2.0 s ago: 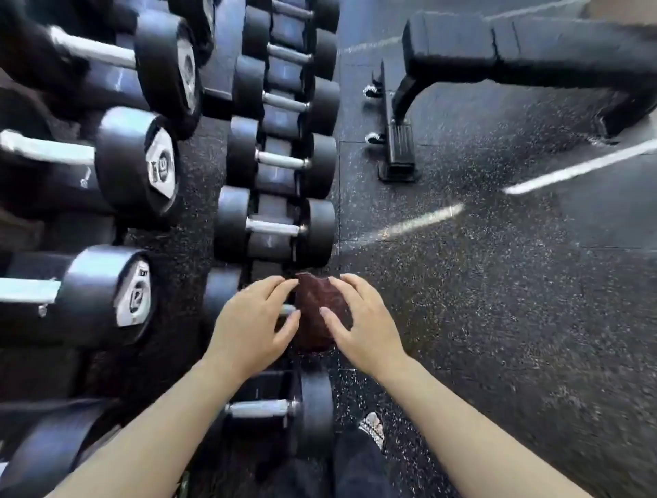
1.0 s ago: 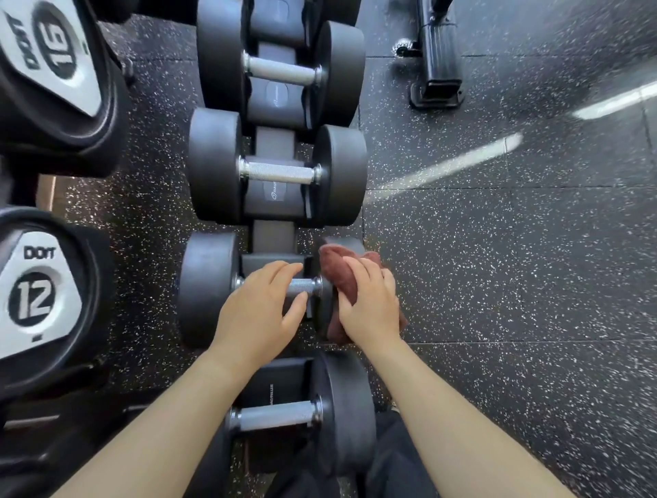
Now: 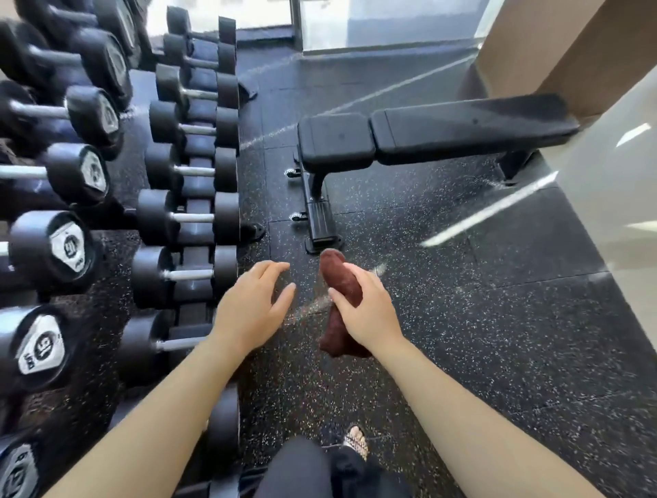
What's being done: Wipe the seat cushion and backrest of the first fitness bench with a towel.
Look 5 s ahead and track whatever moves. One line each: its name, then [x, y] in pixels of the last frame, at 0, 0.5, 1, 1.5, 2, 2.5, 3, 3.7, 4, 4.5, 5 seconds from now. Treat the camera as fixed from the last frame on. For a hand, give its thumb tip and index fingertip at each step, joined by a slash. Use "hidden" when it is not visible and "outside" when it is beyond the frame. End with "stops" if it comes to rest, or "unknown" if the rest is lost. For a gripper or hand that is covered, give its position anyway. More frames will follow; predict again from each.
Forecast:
dark brown towel: [342, 302] [326, 158] [311, 106] [320, 143] [317, 133] [319, 130] [317, 129] [312, 129] [308, 125] [311, 128] [305, 141]
left hand: [292, 284]/[286, 265] [295, 133]/[293, 123] [285, 85]/[284, 80] [297, 129]/[295, 124] [288, 124]/[287, 119] [294, 123]/[293, 117] [297, 125]/[296, 119] [287, 122]/[286, 116] [285, 121]/[285, 116] [285, 121]/[285, 117] [275, 117]/[275, 114]
right hand: [331, 288]/[341, 263] [318, 146]/[328, 133] [305, 98]/[312, 90] [308, 137]/[313, 130] [303, 128]/[312, 118] [318, 124]/[317, 113] [308, 137]/[310, 119] [298, 132]/[301, 126] [292, 123]/[295, 117] [300, 126]/[303, 123] [291, 149]/[296, 149]

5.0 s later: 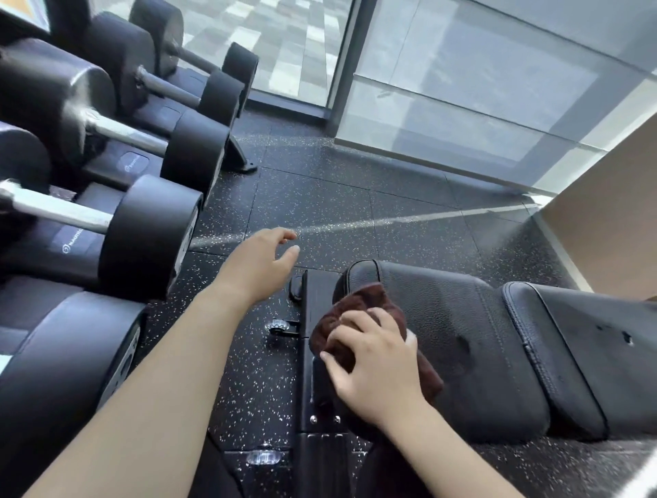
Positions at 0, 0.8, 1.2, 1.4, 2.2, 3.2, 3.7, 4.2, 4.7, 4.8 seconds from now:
dark brown towel: [370, 341] [476, 359] [466, 355] [465, 313] [475, 299] [515, 368] [510, 388] [502, 390] [530, 383] [567, 374]
left hand: [296, 246]/[297, 234] [412, 331]/[408, 314] [413, 320]/[397, 290] [405, 300]/[391, 266] [422, 290]/[412, 265] [455, 329]/[449, 296] [453, 337]/[446, 309] [444, 339]/[443, 313] [453, 342]/[448, 325] [475, 339]/[472, 322]
right hand: [323, 358]/[335, 351] [465, 344]/[468, 340] [446, 340]/[449, 329] [439, 289]/[441, 283] [459, 273]/[461, 272] [501, 351]/[501, 340] [494, 370]/[494, 361] [485, 369]/[487, 364] [515, 357]/[515, 348] [550, 349]/[554, 341]

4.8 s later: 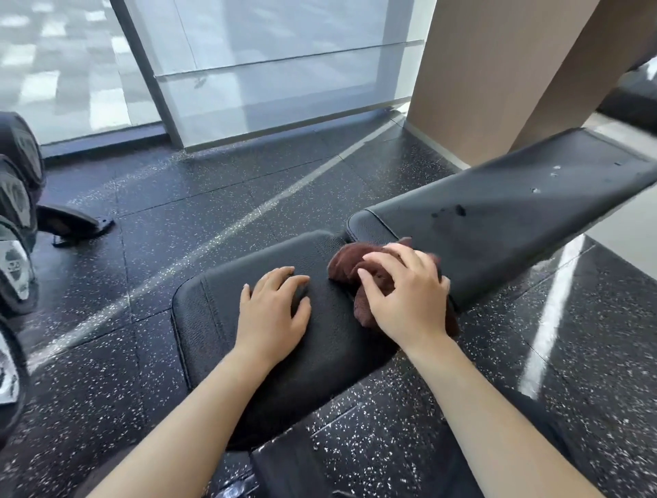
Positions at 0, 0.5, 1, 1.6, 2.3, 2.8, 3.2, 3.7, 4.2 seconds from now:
dark brown towel: [385, 285] [406, 257] [396, 245] [383, 228] [415, 249] [420, 250] [404, 236] [433, 230] [448, 213]
left hand: [305, 299]/[306, 281] [350, 267]/[337, 250] [350, 266]/[338, 249] [337, 240]/[324, 228] [338, 242]/[324, 230] [356, 274]/[340, 260] [357, 271]/[342, 257] [368, 257]/[361, 245] [397, 221]/[379, 214]
right hand: [362, 272]/[367, 262] [382, 260]/[379, 250] [366, 253]/[368, 228] [354, 224]/[357, 219] [388, 249]/[388, 243] [396, 248]/[395, 242] [380, 227]/[381, 224] [415, 219]/[413, 216] [431, 206]/[429, 205]

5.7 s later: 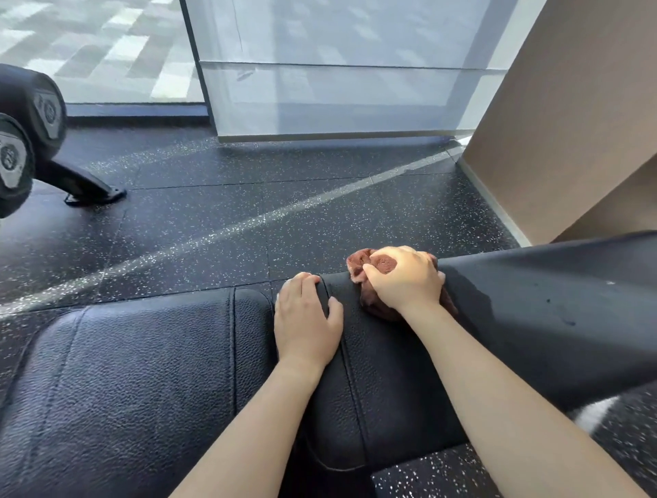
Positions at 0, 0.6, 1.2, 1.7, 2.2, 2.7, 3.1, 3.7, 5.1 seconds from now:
dark brown towel: [395, 282] [430, 284] [461, 271] [486, 277] [428, 279] [423, 296] [474, 360] [472, 391] [539, 357]
left hand: [331, 298]/[316, 280] [372, 289]/[353, 270] [377, 288]/[359, 276] [382, 291]/[372, 270] [362, 319]/[341, 296] [350, 315]/[330, 294] [363, 347]/[347, 321] [362, 346]/[348, 323] [431, 352]/[410, 326]
right hand: [366, 261]/[373, 255] [405, 267]/[407, 260] [436, 251]/[435, 245] [463, 258]/[460, 253] [400, 263]/[400, 258] [391, 291]/[389, 284] [434, 357]/[435, 343] [435, 395]/[435, 376] [507, 341]/[508, 330]

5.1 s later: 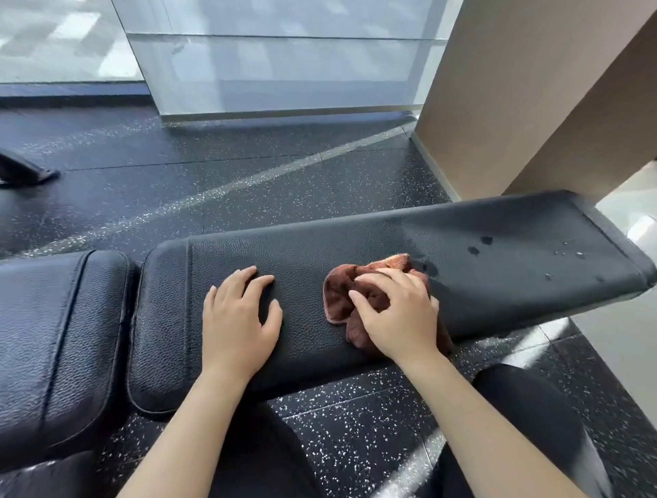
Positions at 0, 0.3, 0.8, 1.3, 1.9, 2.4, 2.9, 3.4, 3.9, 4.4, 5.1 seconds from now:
dark brown towel: [380, 304] [398, 269] [433, 253] [429, 243] [404, 222] [431, 222] [441, 223] [453, 244] [466, 283] [466, 300] [505, 247]
left hand: [273, 302]/[267, 280] [315, 291]/[313, 273] [370, 249]/[356, 233] [365, 238]/[347, 225] [359, 227]/[344, 217] [358, 229]/[344, 217] [361, 230]/[345, 217] [379, 241]/[369, 231] [371, 247]/[368, 233] [372, 246]/[367, 232] [417, 238]/[409, 222]
right hand: [350, 289]/[357, 280] [375, 248]/[379, 244] [398, 244]/[405, 233] [404, 232]/[404, 224] [379, 197]/[380, 199] [409, 202]/[409, 202] [420, 201]/[420, 200] [426, 225]/[431, 221] [438, 274]/[446, 260] [436, 289]/[445, 281] [487, 227]/[489, 220]

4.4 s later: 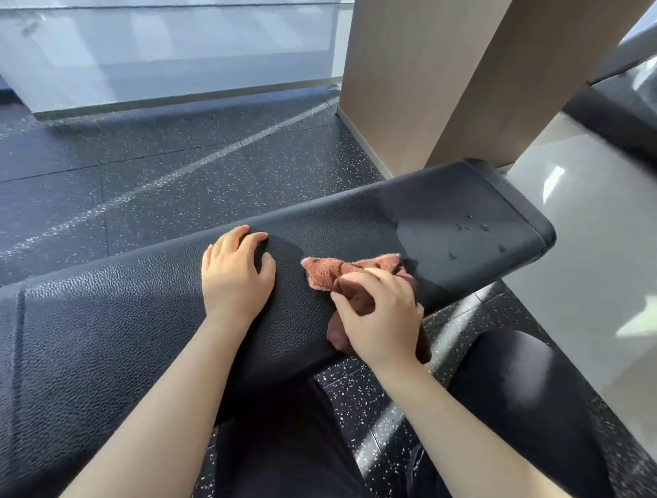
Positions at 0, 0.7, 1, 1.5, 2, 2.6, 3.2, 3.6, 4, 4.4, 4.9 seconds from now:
dark brown towel: [364, 302] [408, 232] [411, 240] [407, 221] [397, 210] [383, 193] [422, 177] [447, 213] [465, 198] [464, 170] [472, 182]
left hand: [264, 254]/[259, 237] [316, 236]/[307, 218] [336, 222]/[325, 203] [337, 224]/[325, 203] [333, 207]/[324, 191] [333, 206]/[324, 193] [385, 198]/[374, 185] [386, 201]/[374, 188] [415, 194]/[409, 180] [431, 189]/[418, 178] [434, 187]/[417, 177]
right hand: [332, 295]/[343, 283] [386, 213]/[390, 205] [385, 223]/[392, 215] [381, 231]/[395, 193] [373, 207]/[383, 192] [360, 179]/[367, 178] [404, 160]/[408, 160] [427, 204]/[432, 202] [449, 184]/[452, 183] [450, 152]/[454, 153] [459, 168]/[462, 170]

